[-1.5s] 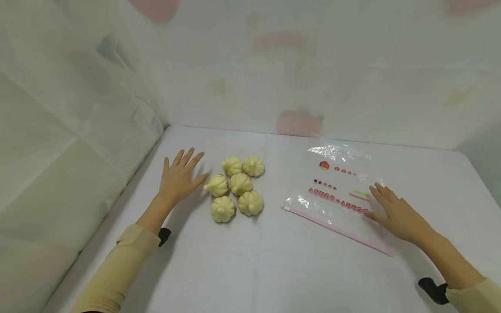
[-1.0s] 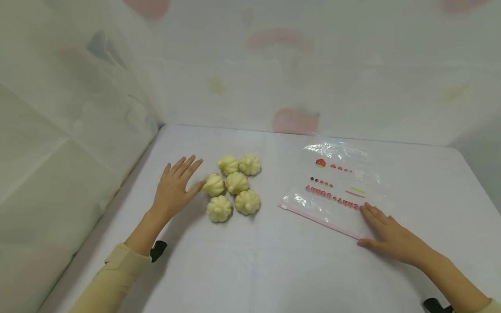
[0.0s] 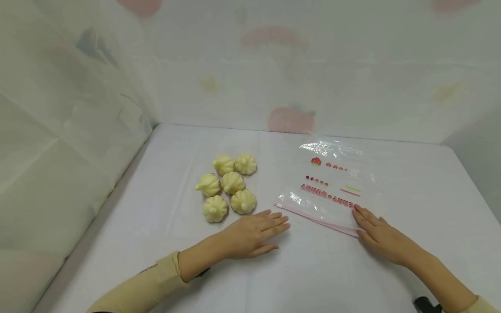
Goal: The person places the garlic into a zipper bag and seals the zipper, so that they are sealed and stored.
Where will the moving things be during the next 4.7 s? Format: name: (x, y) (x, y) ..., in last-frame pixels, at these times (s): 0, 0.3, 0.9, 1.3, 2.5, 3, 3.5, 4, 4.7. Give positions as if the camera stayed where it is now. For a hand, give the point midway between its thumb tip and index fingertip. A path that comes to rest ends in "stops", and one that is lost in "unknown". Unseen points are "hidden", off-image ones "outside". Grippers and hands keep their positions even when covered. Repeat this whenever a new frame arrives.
clear zipper bag with pink seal: (333, 189) (334, 188) (332, 186) (332, 183) (340, 183) (339, 183) (332, 184) (349, 183) (353, 183)
left hand: (278, 237) (297, 244) (318, 230) (317, 219) (315, 222) (315, 220) (318, 226) (322, 221) (325, 227)
right hand: (350, 222) (349, 225) (346, 215) (348, 209) (377, 193) (370, 203) (363, 199) (372, 196) (371, 200)

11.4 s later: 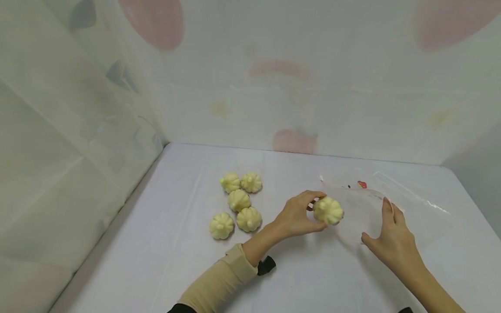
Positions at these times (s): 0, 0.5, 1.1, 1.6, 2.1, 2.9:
pale yellow garlic bulb: (329, 210) (343, 213) (364, 212) stops
left hand: (322, 212) (338, 215) (356, 214) (357, 211) (356, 213) (358, 216)

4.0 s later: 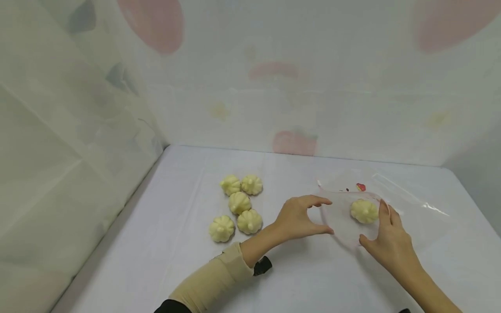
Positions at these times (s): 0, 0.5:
left hand: (328, 218) (303, 218)

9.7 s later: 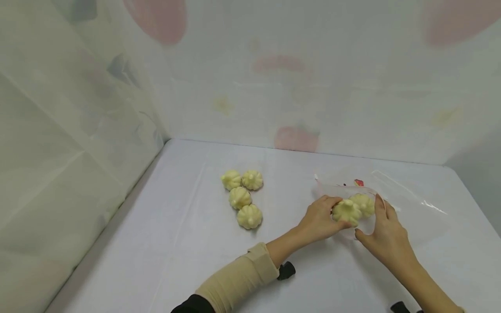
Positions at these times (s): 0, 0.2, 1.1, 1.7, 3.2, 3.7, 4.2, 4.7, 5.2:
pale yellow garlic bulb: (347, 213) (349, 214) (352, 216) (352, 217) (357, 217) stops
left hand: (345, 214) (348, 216) (349, 216) (349, 218) (353, 220) (356, 222) (354, 224) (352, 222) (344, 216)

